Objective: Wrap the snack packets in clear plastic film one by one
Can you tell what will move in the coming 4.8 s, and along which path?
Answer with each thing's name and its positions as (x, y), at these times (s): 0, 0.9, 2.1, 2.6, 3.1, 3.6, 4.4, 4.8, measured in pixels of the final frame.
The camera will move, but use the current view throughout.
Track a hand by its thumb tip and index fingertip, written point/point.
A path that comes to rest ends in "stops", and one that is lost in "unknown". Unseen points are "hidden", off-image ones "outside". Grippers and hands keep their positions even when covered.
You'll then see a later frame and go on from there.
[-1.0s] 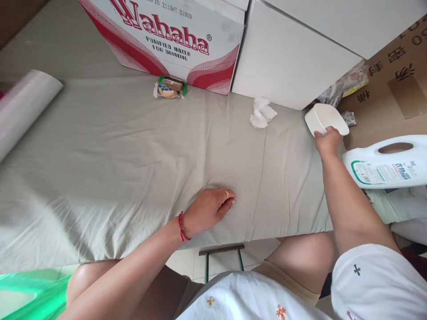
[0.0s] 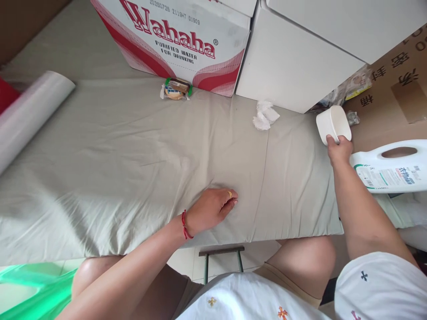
white plastic bowl: (334, 124) (326, 115) (326, 121) stops
clear plastic film sheet: (262, 120) (262, 120) (222, 158) (219, 161) (212, 159) (226, 161) (215, 167) (219, 164)
left hand: (233, 200)/(231, 208) (230, 197)/(239, 191) (219, 169)/(215, 172) (218, 170)/(218, 170) (202, 151)/(195, 162) (230, 178)/(224, 160) (193, 148)/(191, 159) (217, 164)/(209, 163)
right hand: (326, 140)/(328, 144) (316, 128)/(326, 123) (232, 158)/(235, 161) (225, 164)/(224, 167) (234, 167)/(232, 160) (240, 160)/(241, 156) (241, 151)/(244, 151) (229, 165)/(226, 165)

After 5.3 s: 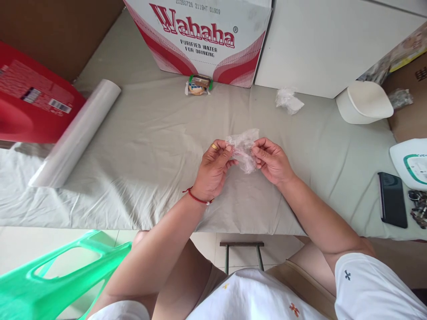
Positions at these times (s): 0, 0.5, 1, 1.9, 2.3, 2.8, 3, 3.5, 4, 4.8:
clear plastic film sheet: (243, 150) (242, 137) (256, 163) (267, 163) (263, 170) (259, 173) (263, 178) (255, 176) (241, 167) (240, 163)
left hand: (235, 146)/(226, 149) (203, 127)/(197, 138) (218, 137)/(212, 143) (223, 140)/(218, 146) (228, 143)/(223, 150) (241, 156)/(233, 157) (236, 193)/(238, 170) (215, 169)/(212, 164) (207, 168)/(193, 161) (201, 160)/(191, 159)
right hand: (253, 148)/(256, 150) (291, 138)/(294, 139) (307, 168)/(310, 170) (317, 167)/(319, 166) (296, 145)/(294, 143) (256, 136)/(263, 138) (279, 138)/(285, 141) (280, 120)/(284, 124) (252, 162)/(243, 156) (264, 207)/(256, 202)

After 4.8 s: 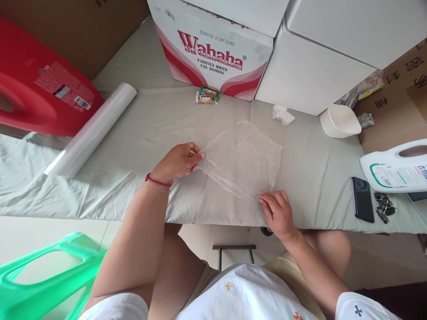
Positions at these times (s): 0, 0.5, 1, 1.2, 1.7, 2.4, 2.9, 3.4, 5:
clear plastic film sheet: (243, 163) (243, 163) (249, 167) (252, 172) (253, 174) (250, 171) (247, 170) (244, 170) (244, 170)
green-edged snack packet: (209, 92) (209, 92) (209, 92) (209, 92) (209, 92) (209, 92) (209, 92) (209, 92) (264, 111)
white and blue snack packet: (206, 99) (206, 99) (206, 99) (206, 99) (206, 99) (206, 99) (206, 99) (203, 97) (253, 115)
left hand: (209, 159)/(200, 158) (211, 172)/(201, 164) (227, 151)/(227, 144) (244, 167)/(242, 155) (243, 170)/(239, 155) (243, 170)/(239, 154) (242, 169)/(237, 153) (241, 168)/(235, 154) (237, 164)/(230, 153)
right hand: (261, 202)/(255, 197) (266, 196)/(257, 193) (263, 197)/(252, 199) (269, 202)/(257, 205) (282, 150)/(287, 150) (264, 128)/(264, 129) (222, 120)/(227, 119) (208, 93)/(213, 96) (259, 121)/(267, 113)

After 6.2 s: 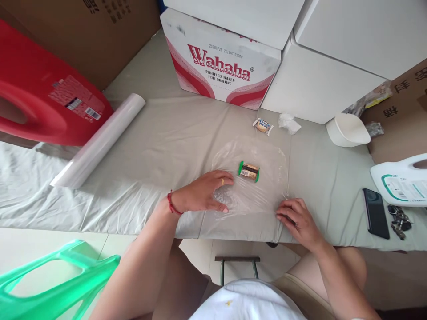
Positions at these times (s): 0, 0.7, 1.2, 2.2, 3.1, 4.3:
clear plastic film sheet: (250, 185) (251, 167) (248, 161) (245, 155) (232, 148) (217, 149)
green-edged snack packet: (249, 172) (249, 172) (249, 172) (249, 172) (249, 172) (229, 153)
left hand: (227, 209)/(236, 187) (222, 178)/(230, 165) (217, 162)/(218, 162) (222, 153)/(219, 155) (209, 137)/(210, 143) (204, 139)/(204, 137)
right hand: (279, 216)/(273, 213) (272, 148)/(275, 153) (275, 149)/(276, 151) (246, 136)/(248, 136) (249, 136)/(246, 138) (233, 166)/(223, 163)

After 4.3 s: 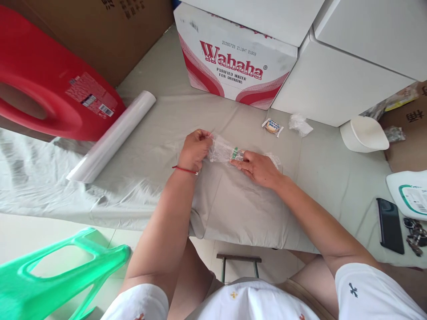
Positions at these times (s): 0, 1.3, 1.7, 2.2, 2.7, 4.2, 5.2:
clear plastic film sheet: (225, 150) (254, 180) (258, 189) (252, 179) (247, 176) (253, 188) (256, 176)
green-edged snack packet: (238, 156) (252, 177) (255, 185) (252, 185) (249, 185) (253, 189) (259, 180)
left hand: (212, 139)/(212, 137) (246, 164)/(252, 170) (245, 173)/(253, 177) (237, 186)/(250, 190) (244, 175)/(239, 172) (254, 177)/(253, 171) (266, 177)/(254, 178)
right hand: (240, 168)/(230, 164) (258, 173)/(252, 169) (263, 182)/(269, 187) (266, 181)/(261, 175) (252, 181)/(255, 165) (253, 184)/(248, 183) (264, 187)/(261, 181)

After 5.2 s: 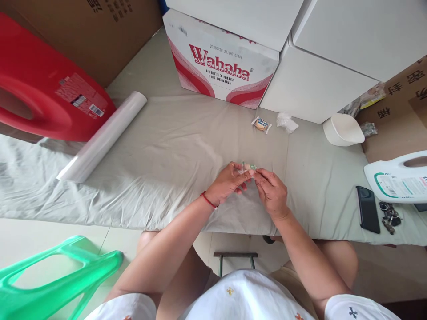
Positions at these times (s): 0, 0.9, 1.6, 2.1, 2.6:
clear plastic film sheet: (246, 170) (254, 171) (272, 194) (383, 125) hidden
green-edged snack packet: (247, 170) (255, 170) (272, 193) (383, 125) hidden
left hand: (255, 169)/(245, 172) (259, 175)/(251, 174) (268, 200)/(254, 207) (260, 195)/(255, 200) (247, 185)/(256, 185)
right hand: (254, 179)/(251, 174) (254, 178)/(254, 179) (278, 202)/(278, 209) (393, 134)/(386, 143) (275, 210)/(276, 194)

